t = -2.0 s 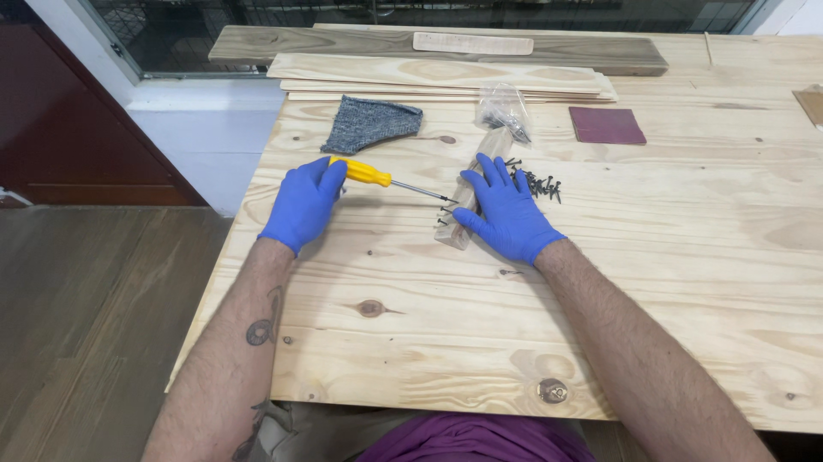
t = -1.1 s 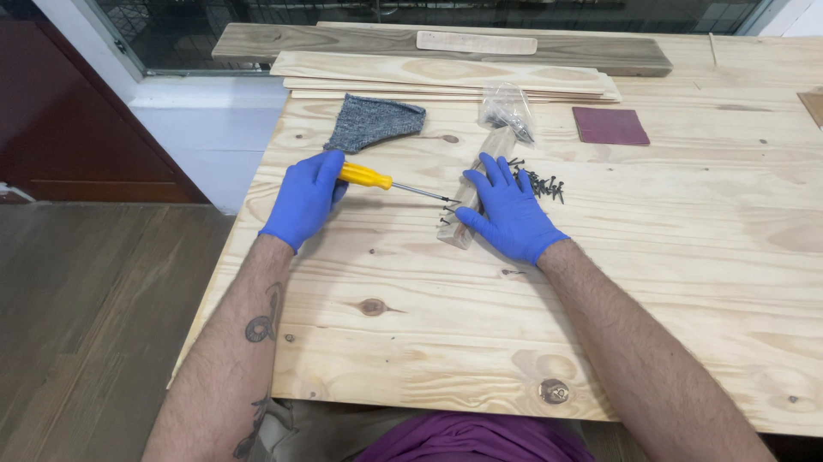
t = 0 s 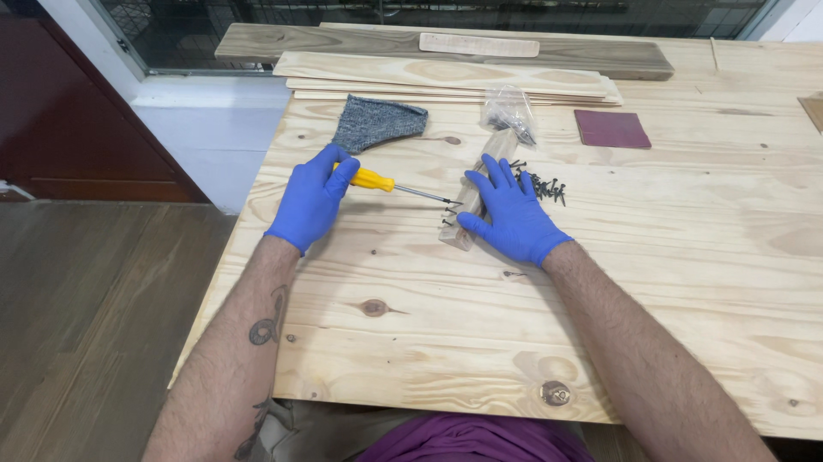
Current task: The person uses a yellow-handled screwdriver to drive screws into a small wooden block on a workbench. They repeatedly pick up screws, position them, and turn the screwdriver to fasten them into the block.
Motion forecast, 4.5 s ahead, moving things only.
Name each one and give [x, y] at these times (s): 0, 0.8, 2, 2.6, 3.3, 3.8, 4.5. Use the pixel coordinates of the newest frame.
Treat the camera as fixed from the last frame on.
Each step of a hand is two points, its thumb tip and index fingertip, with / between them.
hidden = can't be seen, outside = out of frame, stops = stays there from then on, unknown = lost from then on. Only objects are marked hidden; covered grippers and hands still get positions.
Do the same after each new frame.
yellow-handled screwdriver: [387, 185] [387, 188] [388, 170] [419, 163] [352, 177] [360, 169] [392, 176]
black screw: [455, 201] [456, 202] [424, 202] [424, 202] [424, 202] [422, 178] [466, 187]
left hand: [353, 161]/[352, 171] [357, 163]/[353, 175] [343, 147]/[360, 158] [394, 183]/[399, 158] [314, 160]/[323, 165] [320, 155]/[331, 158] [353, 162]/[367, 164]
right hand: [454, 216]/[468, 176] [452, 215]/[467, 176] [479, 184]/[481, 183] [457, 207]/[452, 184] [465, 199]/[460, 180] [464, 197]/[461, 178] [468, 190]/[470, 189]

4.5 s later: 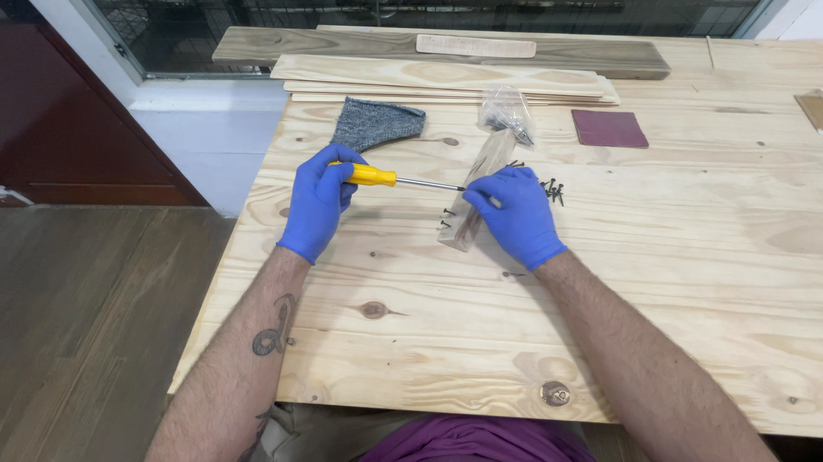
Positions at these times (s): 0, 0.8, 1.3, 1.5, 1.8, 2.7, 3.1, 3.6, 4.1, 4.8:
yellow-handled screwdriver: [390, 178] [383, 190] [383, 189] [383, 187] [384, 188] [381, 194] [385, 187] stops
left hand: [351, 165]/[365, 167] [348, 174]/[357, 173] [344, 168]/[352, 168] [348, 165]/[355, 168] [350, 167]/[357, 171] [349, 166]/[344, 181] [349, 174]/[353, 172] [349, 163]/[357, 165] [346, 159]/[358, 157] [349, 158]/[345, 174]
right hand: [466, 191]/[467, 190] [460, 217]/[472, 172] stops

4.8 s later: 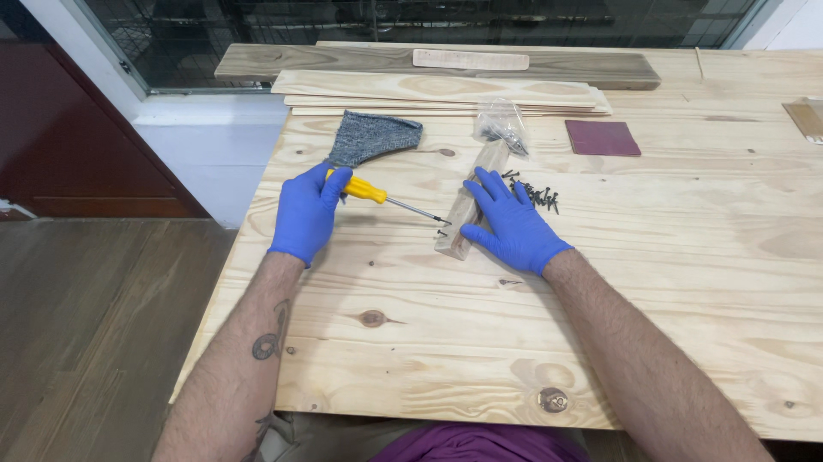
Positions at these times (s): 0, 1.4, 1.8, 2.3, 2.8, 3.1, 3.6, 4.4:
yellow-handled screwdriver: [381, 196] [378, 200] [377, 196] [379, 199] [374, 194] [369, 186] [367, 184] [381, 201]
left hand: [347, 169]/[344, 184] [353, 168]/[336, 191] [352, 170]/[344, 179] [351, 167]/[344, 191] [338, 160]/[341, 172] [325, 151]/[335, 167] [323, 154]/[332, 168] [342, 173]/[354, 186]
right hand: [456, 227]/[465, 184] [457, 226]/[467, 185] [456, 226]/[466, 184] [457, 226]/[466, 184] [454, 223]/[456, 187] [441, 224]/[443, 191] [506, 186]/[507, 183] [449, 248]/[454, 197]

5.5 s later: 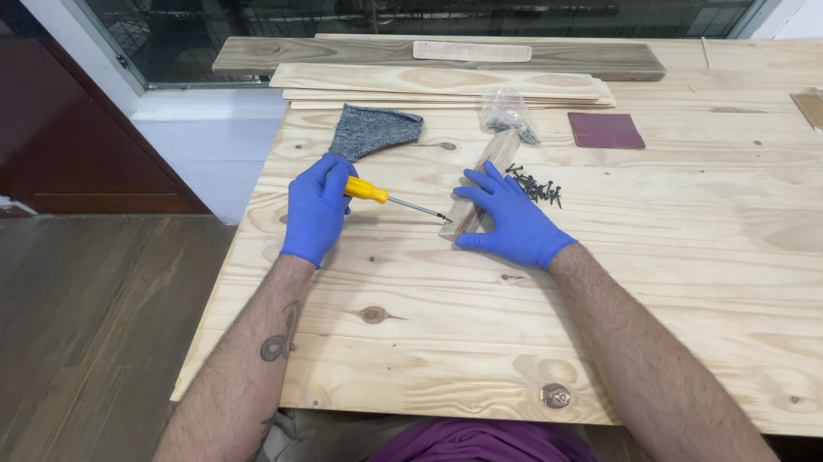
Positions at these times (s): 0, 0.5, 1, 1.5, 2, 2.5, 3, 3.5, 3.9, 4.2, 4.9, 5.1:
left hand: [344, 166]/[354, 180] [342, 170]/[352, 167] [346, 163]/[352, 172] [369, 171]/[364, 156] [353, 175]/[345, 180] [355, 177]/[354, 170] [351, 175]/[350, 178] [345, 170]/[343, 182] [345, 172]/[352, 157] [353, 169]/[353, 168] [354, 169]/[353, 170] [353, 165]/[339, 188]

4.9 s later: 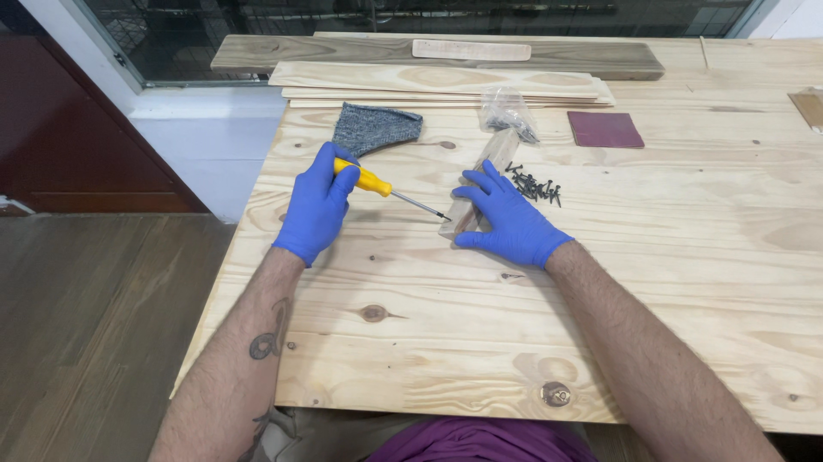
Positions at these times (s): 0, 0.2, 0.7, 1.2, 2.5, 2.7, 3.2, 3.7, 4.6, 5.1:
yellow-handled screwdriver: [386, 189] [382, 193] [385, 189] [388, 184] [383, 183] [381, 186] [381, 184] [378, 189] [364, 183] [362, 184]
left hand: [354, 167]/[353, 168] [353, 163]/[339, 187] [355, 163]/[349, 168] [354, 159]/[361, 132] [346, 160]/[340, 118] [355, 163]/[346, 141] [351, 161]/[345, 129] [357, 164]/[345, 139] [336, 150]/[335, 150] [337, 152]/[335, 151]
right hand: [448, 241]/[455, 193] [448, 242]/[455, 195] [448, 241]/[455, 193] [446, 242]/[455, 194] [446, 241]/[453, 193] [446, 242]/[453, 193] [445, 242]/[454, 194] [445, 243]/[453, 195] [438, 238]/[445, 204] [425, 255]/[436, 228]

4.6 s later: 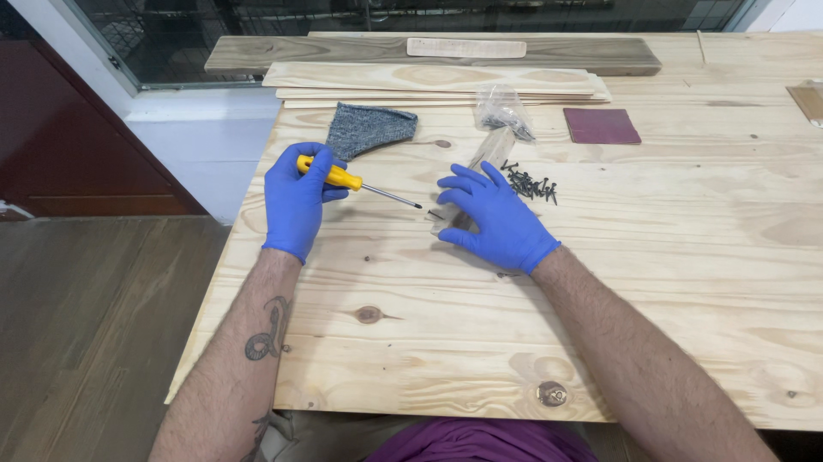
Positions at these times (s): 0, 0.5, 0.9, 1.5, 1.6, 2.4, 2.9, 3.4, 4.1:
yellow-handled screwdriver: [356, 184] [354, 184] [350, 179] [389, 168] [422, 187] [491, 176] [496, 164] [477, 190] [471, 195]
small wooden block: [472, 185] [472, 185] [472, 185] [472, 185] [472, 185] [455, 187] [436, 195] [409, 184] [408, 184]
left hand: [327, 151]/[327, 150] [328, 153]/[327, 152] [321, 151]/[321, 148] [343, 164]/[354, 148] [375, 178]/[391, 166] [427, 225]/[431, 218] [415, 230]/[407, 200] [396, 211]/[385, 185] [393, 212]/[386, 188]
right hand: [432, 237]/[439, 203] [419, 255]/[430, 227] [450, 205]/[456, 190] [445, 213]/[447, 183] [425, 226]/[433, 168] [480, 183]/[489, 190] [502, 176]/[506, 158] [493, 174]/[493, 179] [483, 188]/[485, 183]

